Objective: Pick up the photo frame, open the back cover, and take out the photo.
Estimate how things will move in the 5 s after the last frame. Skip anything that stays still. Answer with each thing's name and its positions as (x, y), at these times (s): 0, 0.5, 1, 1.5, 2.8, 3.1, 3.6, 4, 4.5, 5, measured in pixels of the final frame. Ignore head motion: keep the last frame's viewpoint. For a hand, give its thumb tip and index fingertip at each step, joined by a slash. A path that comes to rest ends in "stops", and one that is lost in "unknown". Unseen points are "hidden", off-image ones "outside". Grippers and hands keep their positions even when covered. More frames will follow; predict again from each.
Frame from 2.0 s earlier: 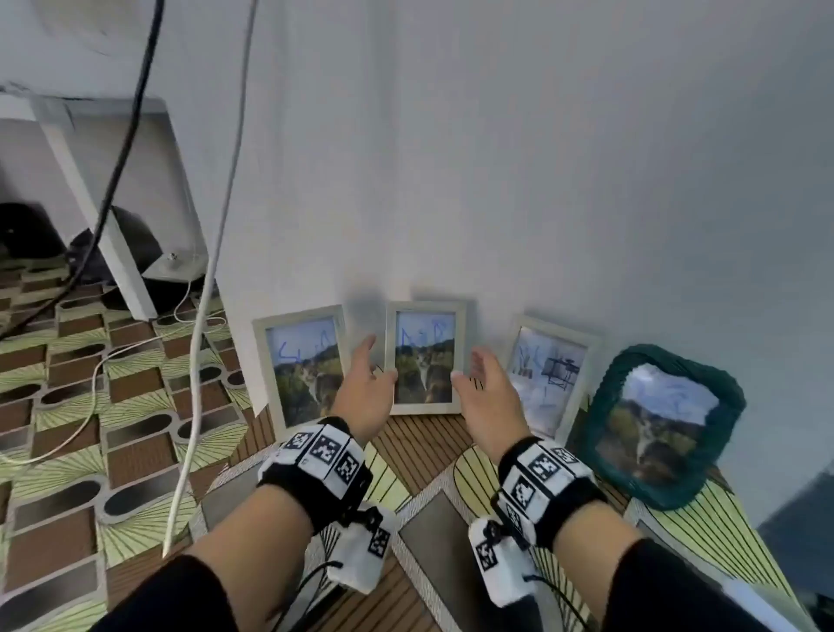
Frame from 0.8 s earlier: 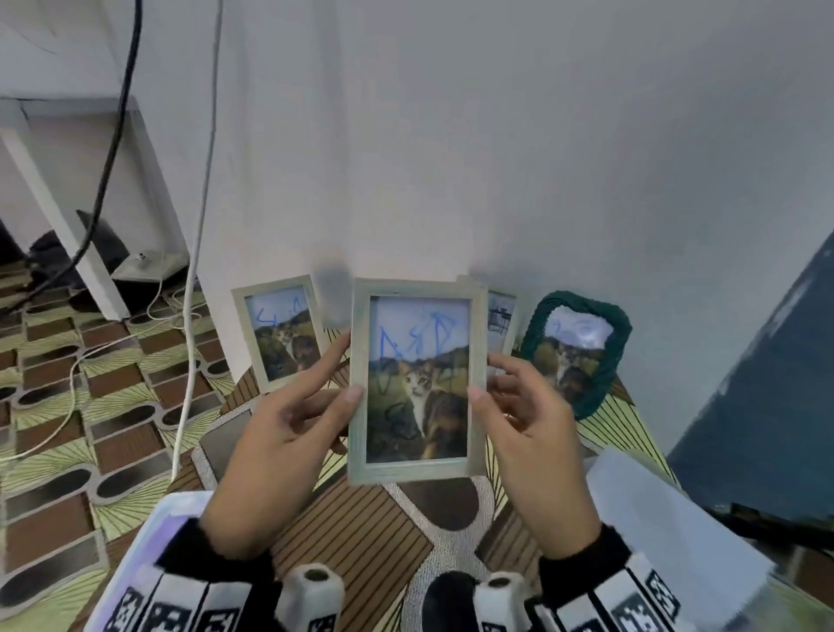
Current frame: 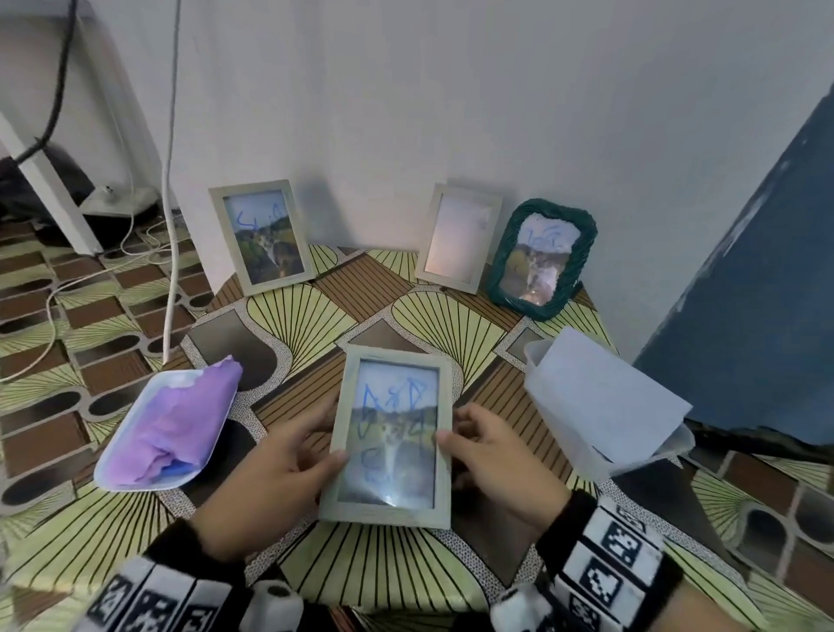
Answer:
light wooden photo frame: (391, 437) (393, 436) (407, 414) (381, 455) (386, 456) (386, 456) (386, 456) (386, 456) (386, 457) (372, 471)
brown back cover with stand: hidden hidden hidden (381, 455) (386, 456) (386, 456) (386, 456) (386, 456) (386, 458) (371, 471)
left hand: (347, 451)/(363, 386) (373, 456)/(383, 420) (420, 400)/(436, 390) (346, 472)/(372, 411) (354, 439)/(350, 381) (356, 425)/(353, 376) (349, 417)/(352, 373) (345, 431)/(350, 397) (340, 627)/(333, 536) (315, 518)/(310, 428)
right hand: (435, 429)/(433, 423) (443, 419)/(433, 415) (421, 396)/(402, 373) (391, 490)/(384, 438) (419, 437)/(419, 382) (417, 428)/(419, 382) (423, 417)/(418, 378) (419, 396)/(411, 363) (368, 444)/(355, 395) (418, 473)/(413, 418)

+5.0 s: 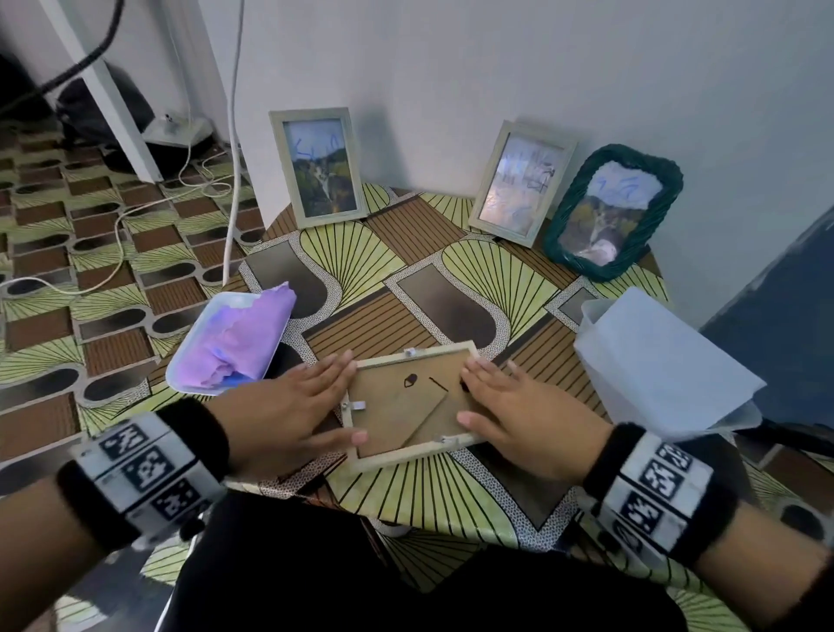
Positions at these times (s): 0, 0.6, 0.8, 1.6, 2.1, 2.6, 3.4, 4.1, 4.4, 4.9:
light wooden photo frame: (414, 405) (421, 403) (422, 403) (422, 403) (420, 404) (431, 393) (439, 388) (455, 391) stops
brown back cover with stand: (413, 405) (421, 402) (421, 402) (421, 402) (420, 403) (430, 393) (437, 391) stops
left hand: (362, 438)/(358, 358) (371, 391)/(372, 329) (371, 383)/(372, 328) (366, 360)/(373, 336) (366, 394)/(389, 350) (372, 427)/(387, 382) (416, 410)/(433, 360) (435, 400)/(455, 356) (434, 398)/(470, 367) (417, 390)/(468, 356)
right hand: (460, 412)/(458, 361) (482, 395)/(484, 349) (478, 400)/(484, 347) (486, 372)/(496, 386) (492, 443)/(498, 462) (490, 384)/(493, 347) (477, 397)/(476, 349) (480, 399)/(477, 347) stops

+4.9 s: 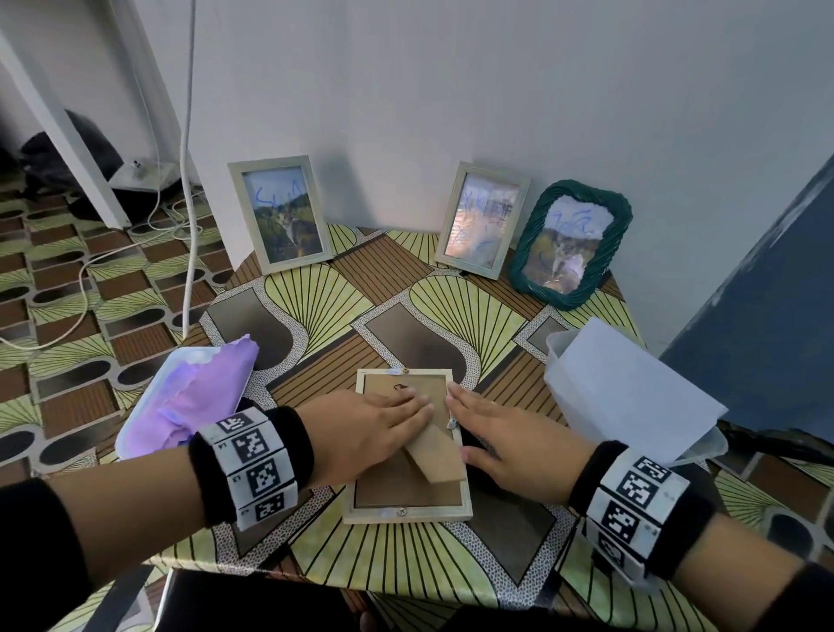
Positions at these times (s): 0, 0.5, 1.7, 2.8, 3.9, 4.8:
brown back cover with stand: (408, 443) (390, 440) (291, 461) (325, 491) stops
left hand: (386, 439)/(437, 400) (367, 443)/(425, 397) (310, 508)/(320, 416) (417, 427)/(394, 383) (411, 399)/(385, 382) (407, 386)/(394, 372)
right hand: (455, 447)/(442, 387) (453, 446)/(435, 389) (455, 458)/(451, 394) (457, 460)/(455, 394) (457, 462)/(453, 395) (452, 471)/(456, 408)

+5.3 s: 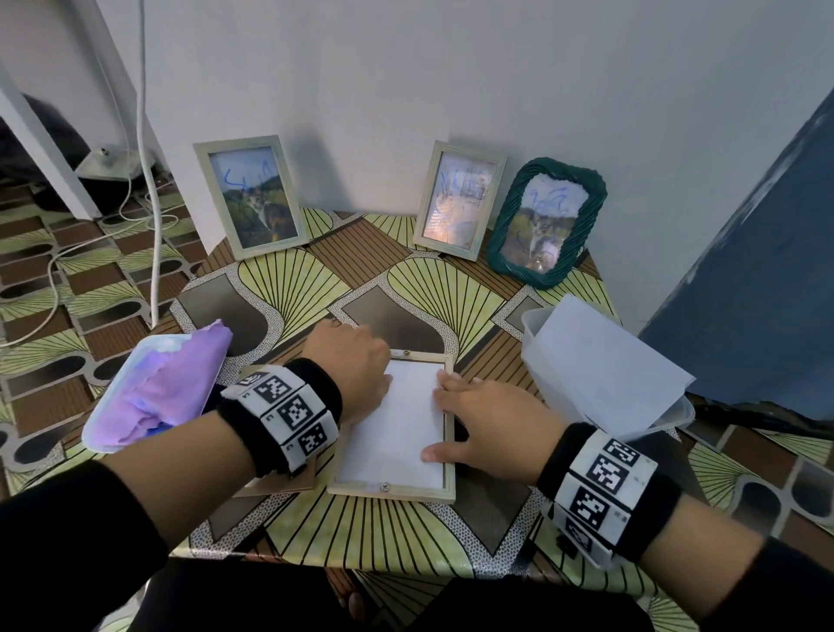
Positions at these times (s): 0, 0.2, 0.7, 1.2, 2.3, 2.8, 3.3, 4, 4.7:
left hand: (394, 367)/(369, 361) (394, 367)/(370, 361) (399, 377)/(366, 361) (397, 380)/(364, 358) (397, 383)/(360, 365) (398, 385)/(360, 364) (394, 386)/(362, 355) (379, 382)/(367, 356) (384, 377)/(379, 353)
right hand: (423, 450)/(433, 393) (411, 457)/(436, 410) (419, 452)/(441, 419) (400, 467)/(434, 414) (398, 467)/(433, 412) (400, 467)/(441, 424) (399, 469)/(437, 421) (403, 466)/(429, 413) (417, 453)/(434, 404)

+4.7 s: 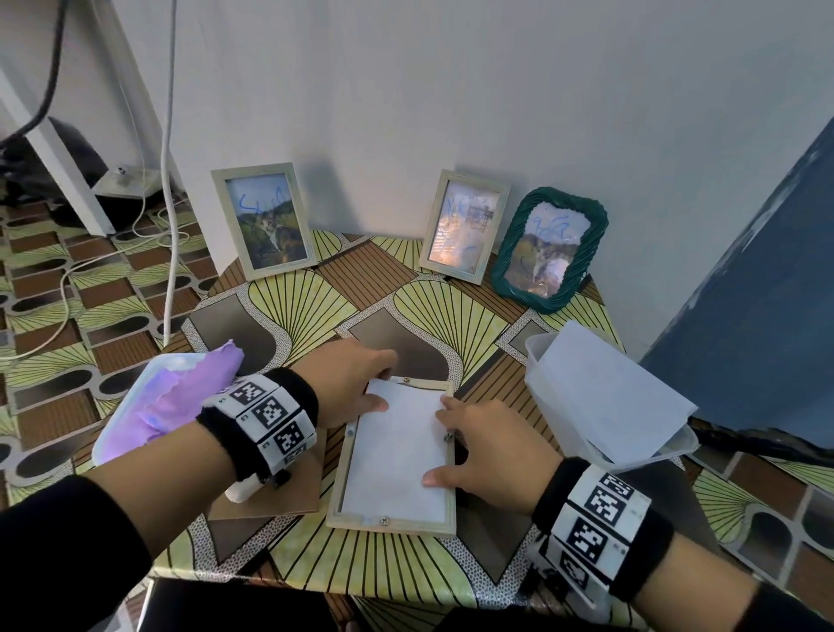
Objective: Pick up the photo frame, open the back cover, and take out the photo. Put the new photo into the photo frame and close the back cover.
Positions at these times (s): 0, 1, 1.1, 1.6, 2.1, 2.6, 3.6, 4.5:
old cat photo with white back: (396, 451) (378, 400) (376, 405) (421, 366) (501, 421) (551, 439) (553, 450) (553, 450)
new photo with white back: (612, 392) (613, 389) (612, 387) (624, 379) (635, 377) (623, 380) (617, 392) (619, 386)
clear plastic container: (607, 414) (604, 408) (603, 406) (604, 400) (616, 397) (603, 401) (590, 416) (595, 412)
left hand: (389, 399)/(385, 375) (372, 337)/(373, 316) (371, 340)/(367, 333) (377, 338)/(386, 287) (473, 386)/(480, 348) (507, 414)/(500, 376) (544, 366)/(529, 325) (541, 367)/(526, 329)
right hand: (422, 477)/(438, 428) (549, 441)/(560, 374) (561, 440)/(558, 384) (582, 416)/(565, 390) (611, 397)/(598, 365) (586, 408)/(569, 381) (592, 424)/(577, 405) (656, 346)/(662, 352)

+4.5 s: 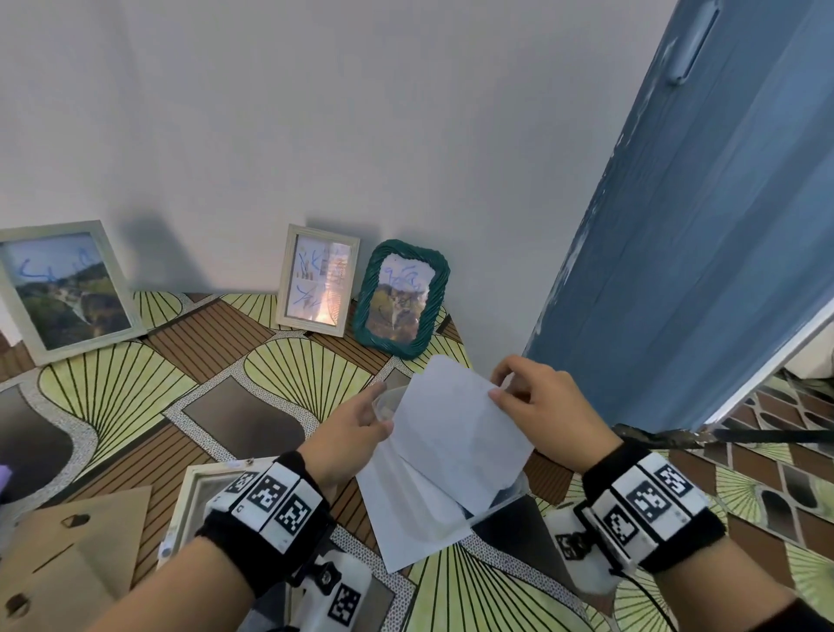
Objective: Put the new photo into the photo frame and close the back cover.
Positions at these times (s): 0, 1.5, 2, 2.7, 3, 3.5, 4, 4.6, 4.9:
new photo with white back: (463, 431) (447, 443) (466, 420) (364, 394) (283, 500) (241, 558) (237, 554) (212, 569) (213, 569)
left hand: (394, 422)/(381, 382) (393, 420)/(378, 380) (390, 421)/(376, 382) (243, 472)/(232, 387) outside/(168, 509) outside/(165, 540) stops
right hand: (488, 387)/(492, 393) (468, 424)/(487, 425) (477, 369)/(479, 371) (395, 417)/(416, 356) (315, 515)/(321, 443) (264, 578)/(287, 475) (277, 570)/(275, 473) (231, 599)/(267, 506) (234, 594)/(244, 500)

